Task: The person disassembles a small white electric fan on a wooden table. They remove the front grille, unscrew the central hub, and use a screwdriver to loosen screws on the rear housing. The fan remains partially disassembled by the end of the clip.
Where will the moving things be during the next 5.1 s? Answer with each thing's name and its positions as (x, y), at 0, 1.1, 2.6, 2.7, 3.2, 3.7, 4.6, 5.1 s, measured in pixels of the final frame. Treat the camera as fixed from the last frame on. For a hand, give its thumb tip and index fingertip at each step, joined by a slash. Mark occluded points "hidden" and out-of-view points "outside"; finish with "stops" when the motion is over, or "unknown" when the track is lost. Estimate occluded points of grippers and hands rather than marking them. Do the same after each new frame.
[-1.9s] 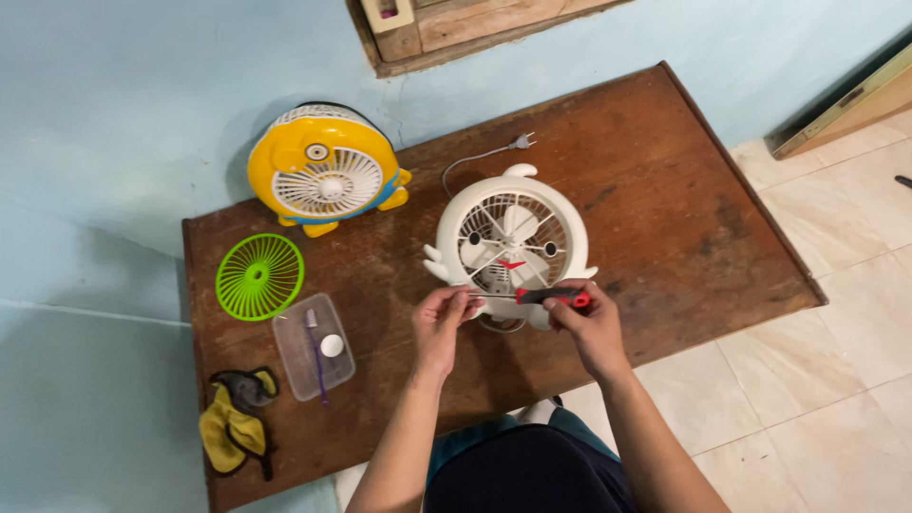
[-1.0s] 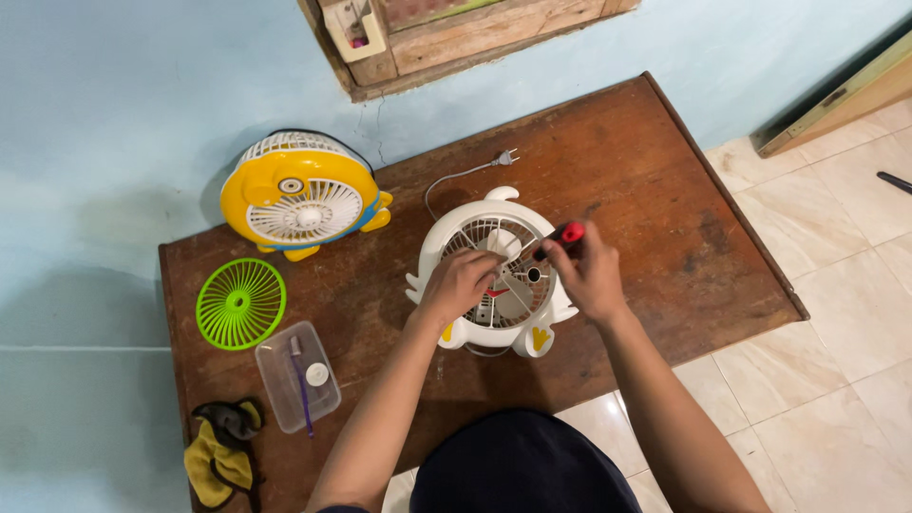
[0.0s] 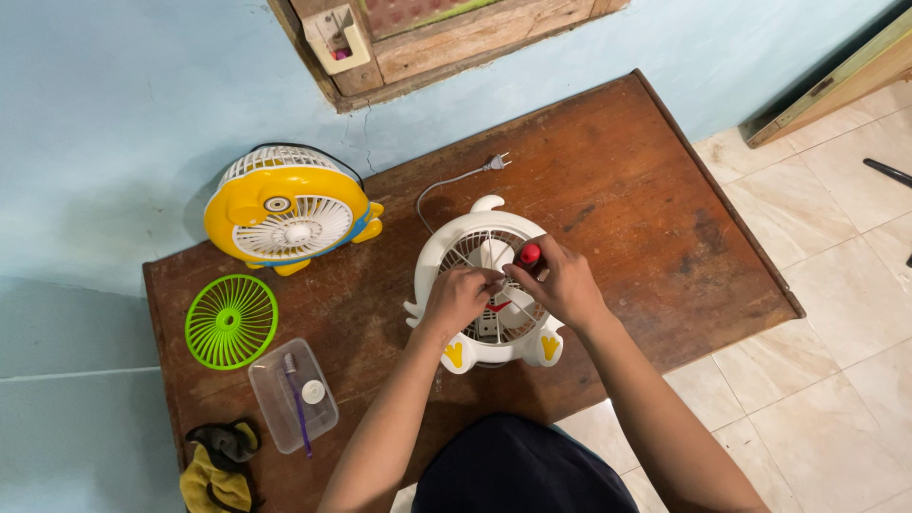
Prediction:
red and black screwdriver: (523, 262) (523, 266) (518, 261) (519, 261) (503, 257) (512, 259) (506, 264) (510, 271)
left hand: (497, 286)/(501, 276) (537, 266)/(529, 253) (532, 260)/(523, 246) (527, 259)/(525, 248) (519, 253)/(502, 246) (523, 268)/(522, 247) (515, 260)/(508, 251) (529, 269)/(515, 259)
right hand: (510, 269)/(531, 255) (518, 274)/(516, 257) (507, 272)/(508, 249) (506, 270)/(504, 244) (504, 272)/(505, 245) (515, 273)/(511, 249) (499, 268)/(501, 243) (504, 273)/(499, 254)

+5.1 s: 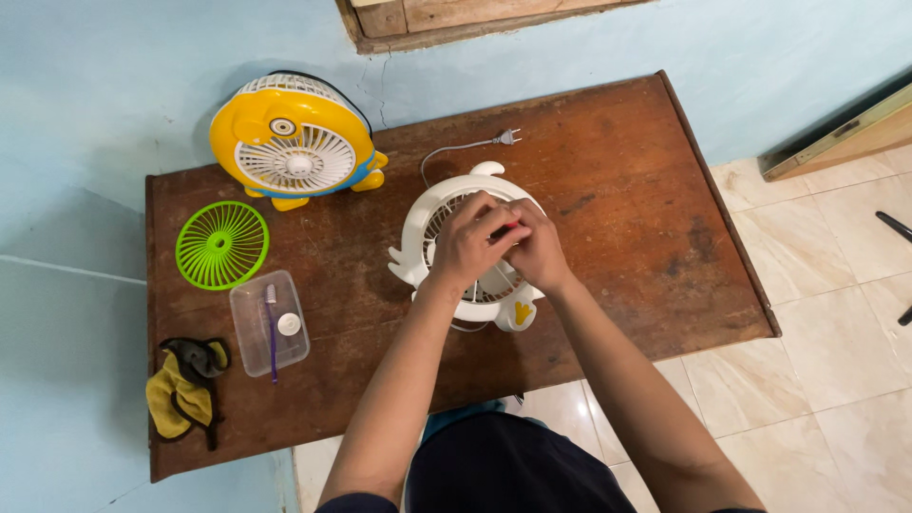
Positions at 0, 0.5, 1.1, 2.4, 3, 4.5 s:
left hand: (525, 231)/(513, 219) (515, 238)/(514, 231) (503, 224)/(513, 211) (505, 226)/(518, 206) (504, 227)/(517, 203) (513, 230)/(498, 214)
right hand: (500, 236)/(498, 215) (503, 247)/(491, 234) (494, 234)/(495, 205) (497, 235)/(500, 204) (497, 237)/(501, 210) (490, 240)/(501, 211)

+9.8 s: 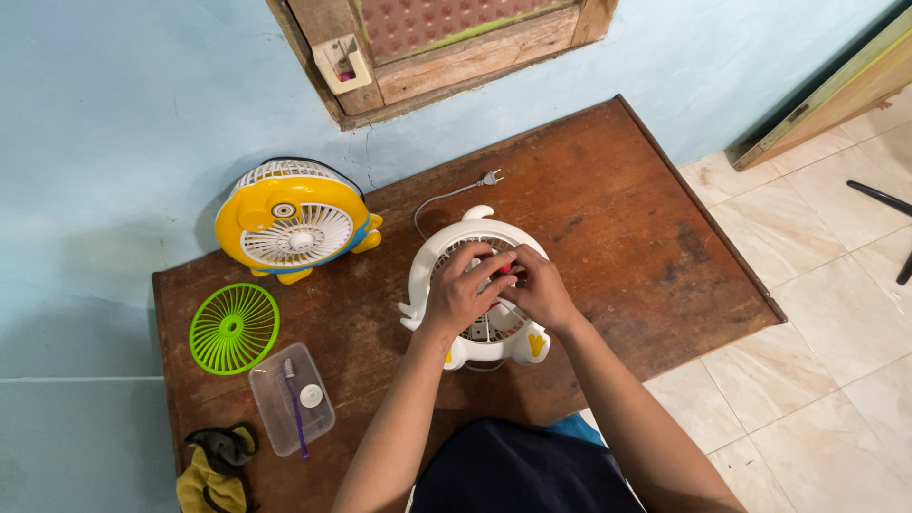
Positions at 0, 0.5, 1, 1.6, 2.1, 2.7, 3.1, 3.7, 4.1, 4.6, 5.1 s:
red and black screwdriver: (504, 271) (506, 268) (508, 265) (451, 268) (452, 269) (465, 269) (498, 265) (506, 264) stops
left hand: (514, 280)/(512, 252) (512, 279)/(511, 252) (509, 279)/(517, 248) (446, 266)/(432, 237) (452, 274)/(440, 243) (464, 273)/(452, 243) (506, 272)/(504, 245) (512, 275)/(515, 247) (511, 278)/(513, 248) (504, 273)/(513, 253) (508, 274)/(510, 256)
right hand: (499, 287)/(499, 260) (498, 285)/(501, 261) (504, 283)/(498, 256) (498, 293)/(495, 283) (498, 291)/(496, 286) (498, 291)/(496, 285) (506, 287)/(504, 273) (505, 279)/(506, 266) (503, 281)/(504, 265) stops

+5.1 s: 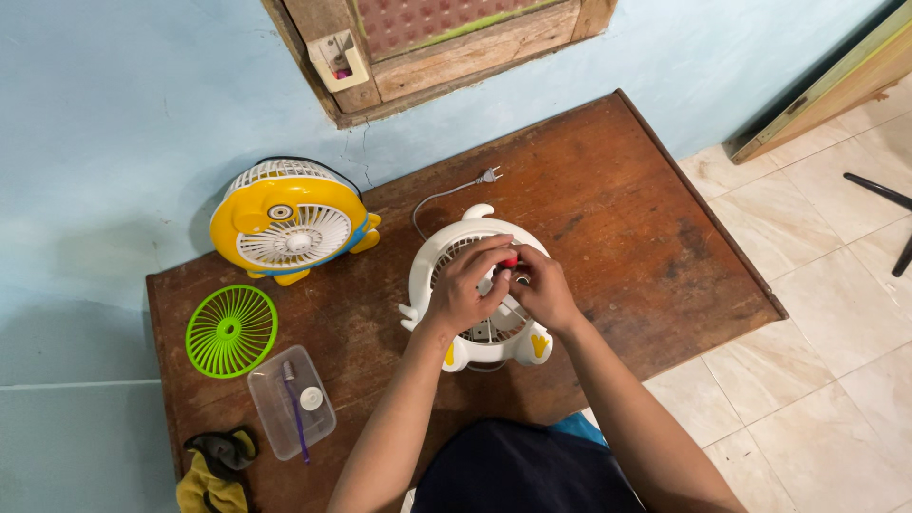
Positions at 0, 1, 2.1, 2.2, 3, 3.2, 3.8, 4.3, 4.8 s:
red and black screwdriver: (506, 266) (506, 265) (508, 267) (509, 267) (501, 258) (492, 264) stops
left hand: (509, 273)/(511, 255) (508, 273)/(510, 260) (513, 274)/(521, 250) (512, 270)/(521, 247) (494, 258)/(503, 238) (486, 266)/(495, 245) (482, 271)/(490, 253) (481, 269)/(475, 255) (491, 272)/(491, 249)
right hand: (502, 277)/(501, 259) (504, 275)/(501, 259) (507, 274)/(502, 255) (504, 275)/(499, 253) (494, 274)/(496, 253) (486, 278)/(487, 253) stops

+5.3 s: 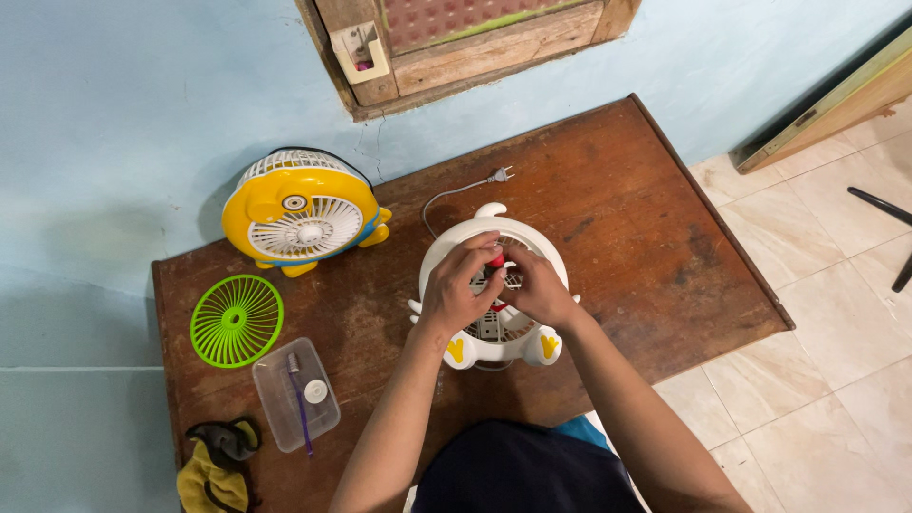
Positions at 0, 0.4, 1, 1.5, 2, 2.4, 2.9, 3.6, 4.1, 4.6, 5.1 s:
red and black screwdriver: (494, 266) (495, 272) (495, 277) (496, 270) (439, 277) (381, 339) (334, 452) (280, 411) (277, 384) (288, 367) (287, 365)
small white plastic hub cap: hidden hidden hidden hidden (512, 278) (486, 302) (396, 379) (314, 379) (307, 365) (317, 360) (313, 361)
left hand: (502, 270)/(496, 254) (512, 274)/(512, 255) (515, 274)/(515, 250) (509, 275)/(507, 250) (427, 274)/(414, 256) (349, 342)/(336, 332) (310, 427)/(311, 419) (301, 406)/(298, 386) (293, 376)/(292, 369) (306, 364)/(305, 358) (304, 362)/(301, 357)
right hand: (494, 287)/(492, 254) (497, 288)/(496, 271) (504, 287)/(500, 270) (499, 286)/(495, 269) (510, 287)/(510, 273) (485, 314)/(483, 296) (398, 384)/(393, 364) (322, 371)/(321, 357) (319, 359)/(321, 348) (324, 361)/(326, 354) (323, 363)/(325, 360)

